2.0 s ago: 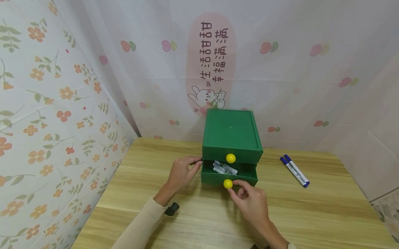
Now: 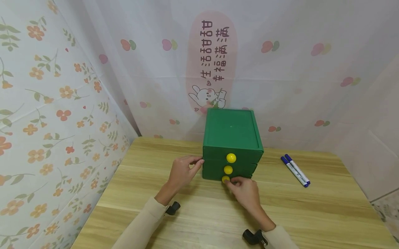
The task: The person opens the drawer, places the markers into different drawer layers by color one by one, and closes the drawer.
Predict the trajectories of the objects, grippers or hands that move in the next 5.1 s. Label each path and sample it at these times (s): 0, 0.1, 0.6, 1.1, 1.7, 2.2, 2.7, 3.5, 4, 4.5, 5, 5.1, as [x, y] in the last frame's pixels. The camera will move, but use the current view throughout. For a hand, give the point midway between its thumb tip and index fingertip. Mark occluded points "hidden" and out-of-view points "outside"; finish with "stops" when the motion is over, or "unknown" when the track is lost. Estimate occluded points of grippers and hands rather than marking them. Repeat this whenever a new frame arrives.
green bottom drawer with yellow knob: [226, 176] [226, 176] [226, 177] [227, 183] [227, 190] [227, 191] [227, 194] [227, 198] stops
right hand: [230, 183] [229, 183] [228, 185] [228, 196] [228, 212] [227, 214] [228, 221] [233, 228] [257, 189] [281, 170] [295, 169] [295, 170]

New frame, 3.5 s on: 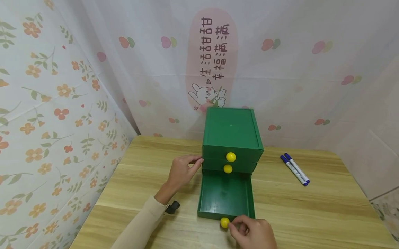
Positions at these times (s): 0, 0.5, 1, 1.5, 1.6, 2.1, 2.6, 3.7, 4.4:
white marker with blue cap: [293, 170] [293, 170] [293, 170] [293, 170] [293, 170] [293, 170] [291, 171] [279, 182] [261, 186]
right hand: [233, 227] [257, 188] [281, 169] [295, 168] [295, 169] [294, 170] [292, 171] [282, 184] [263, 187]

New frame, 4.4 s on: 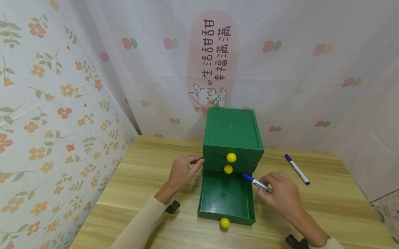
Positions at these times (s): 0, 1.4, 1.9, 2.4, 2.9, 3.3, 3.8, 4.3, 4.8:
white marker with blue cap: [261, 186] [223, 189] [221, 193] [221, 200] [218, 206] stops
right hand: [264, 188] [225, 191] [222, 195] [221, 199] [219, 204] [220, 201] [234, 190] [261, 177] [284, 160]

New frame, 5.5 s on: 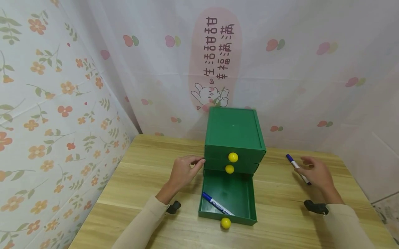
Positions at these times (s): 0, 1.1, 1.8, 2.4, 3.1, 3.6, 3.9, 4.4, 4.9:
white marker with blue cap: [299, 169] [299, 169] [293, 165] [284, 161] [281, 156] [280, 155] [281, 153] [282, 155] [271, 162]
right hand: [301, 164] [300, 169] [294, 165] [286, 161] [284, 158] [284, 157] [285, 157] [284, 158] [272, 165]

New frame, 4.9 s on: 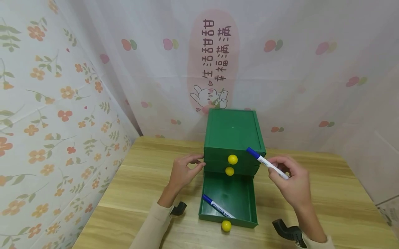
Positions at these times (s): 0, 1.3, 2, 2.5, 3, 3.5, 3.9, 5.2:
white marker with blue cap: [268, 164] [236, 177] [231, 180] [229, 183] [227, 184] [227, 186] [227, 187] [226, 195]
right hand: [272, 167] [239, 180] [236, 183] [234, 186] [232, 187] [232, 189] [231, 190] [230, 198]

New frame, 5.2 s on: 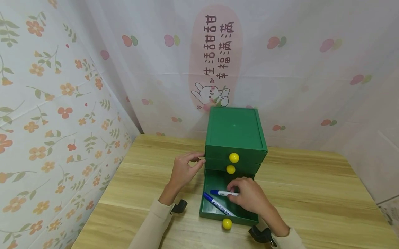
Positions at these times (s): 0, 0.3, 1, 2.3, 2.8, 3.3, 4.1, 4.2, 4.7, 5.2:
right hand: [231, 196] [230, 199] [229, 203] [244, 193] [257, 189] [258, 190] [258, 192] [258, 193] [257, 187] [258, 195]

